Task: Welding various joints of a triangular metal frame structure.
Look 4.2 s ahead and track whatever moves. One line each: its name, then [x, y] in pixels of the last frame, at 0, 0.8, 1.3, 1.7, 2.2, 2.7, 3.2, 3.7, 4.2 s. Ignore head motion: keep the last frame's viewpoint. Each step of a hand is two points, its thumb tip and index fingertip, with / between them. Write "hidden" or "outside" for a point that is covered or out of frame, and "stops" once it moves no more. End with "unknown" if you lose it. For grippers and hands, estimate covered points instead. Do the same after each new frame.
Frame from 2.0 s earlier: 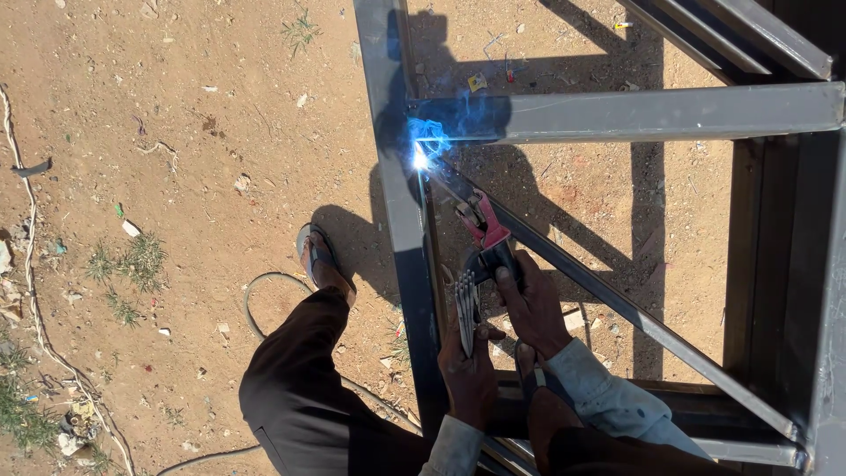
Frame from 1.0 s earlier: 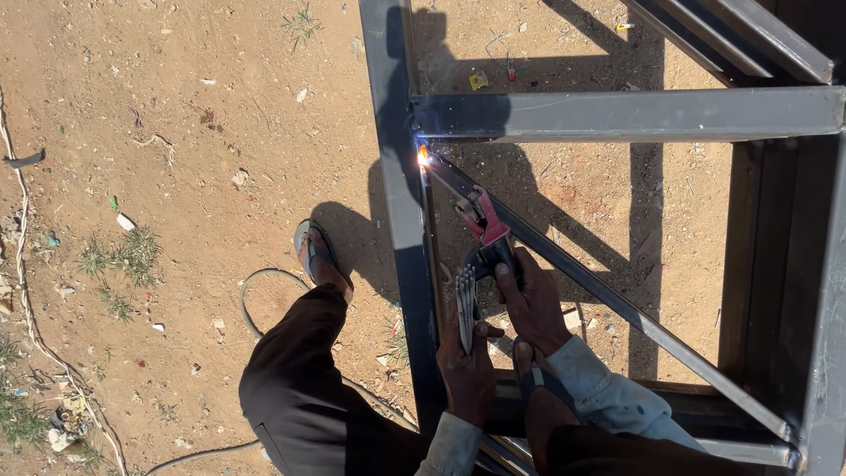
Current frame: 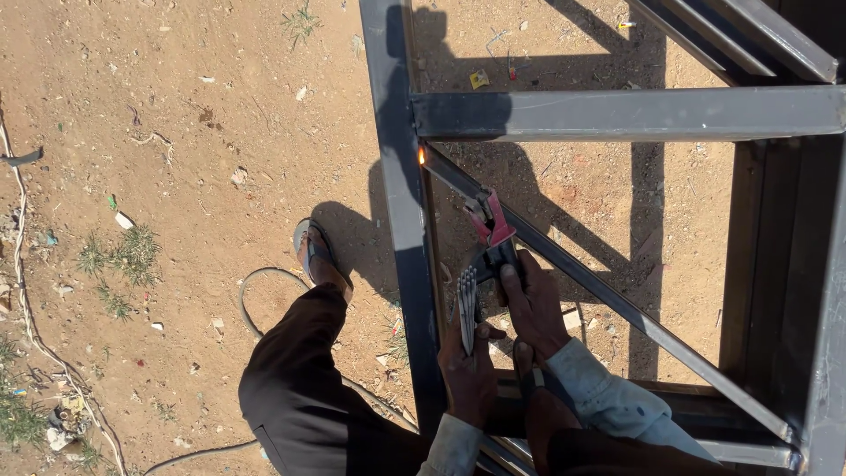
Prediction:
red and black electrode holder: [498, 242] [515, 242] [585, 179] [696, 52] [489, 228] [461, 210] [453, 201] stops
bundle of welding rods: [468, 309] [472, 309] [481, 258] [467, 258] [424, 262] [414, 257] stops
left hand: [482, 323]/[474, 301] [484, 320]/[479, 303] [498, 297]/[511, 274] [488, 296]/[500, 265] [454, 282]/[460, 251] [442, 271]/[448, 238] [442, 265]/[445, 233] stops
right hand: [504, 266]/[501, 274] [512, 267]/[508, 268] [599, 207]/[624, 161] [673, 118]/[700, 128] [494, 267]/[515, 234] [486, 257]/[495, 219] [479, 250]/[495, 213] [474, 247]/[488, 204] [474, 248]/[488, 205]

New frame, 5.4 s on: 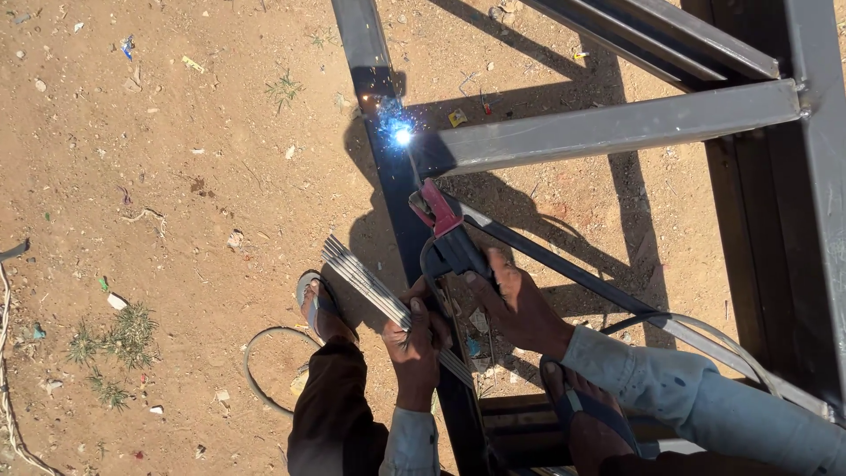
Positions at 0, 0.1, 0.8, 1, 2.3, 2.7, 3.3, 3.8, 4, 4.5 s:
red and black electrode holder: [449, 234] [454, 238] [428, 240] [428, 237] [410, 233] [418, 229] [421, 236] [417, 230] [419, 230] [421, 236]
bundle of welding rods: [389, 304] [394, 307] [373, 311] [373, 310] [348, 310] [355, 309] [357, 318] stops
left hand: [417, 302]/[429, 282] [419, 302]/[430, 283] [407, 303]/[409, 288] [409, 302]/[410, 282] [383, 314]/[376, 281] [389, 305]/[382, 280] [391, 315]/[383, 289] [389, 307]/[382, 284] [390, 308]/[384, 285] [394, 312]/[386, 284]
right hand: [469, 280]/[473, 248] [472, 280]/[474, 250] [453, 295]/[454, 251] [452, 293]/[457, 249] [436, 300]/[441, 237] [438, 295]/[444, 233] [442, 306]/[446, 240] [436, 296]/[443, 232] [437, 297]/[443, 234] [441, 300]/[447, 243]

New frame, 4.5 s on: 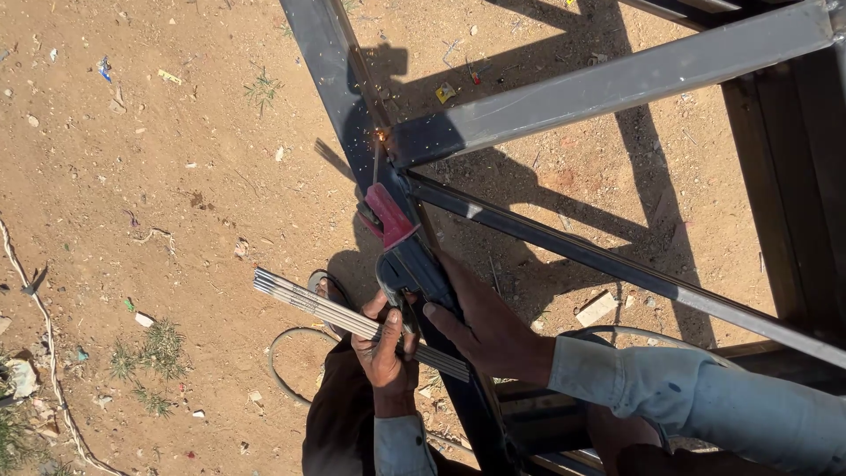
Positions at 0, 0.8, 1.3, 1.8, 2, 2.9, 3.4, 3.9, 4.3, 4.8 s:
right hand: [428, 308]/[431, 246] [428, 303]/[429, 243] [426, 298]/[425, 238] [425, 297]/[427, 240] [426, 297]/[428, 239] [424, 295]/[422, 236] [423, 292]/[423, 234] [423, 292]/[422, 232] [422, 293]/[425, 235] [421, 290]/[420, 230]

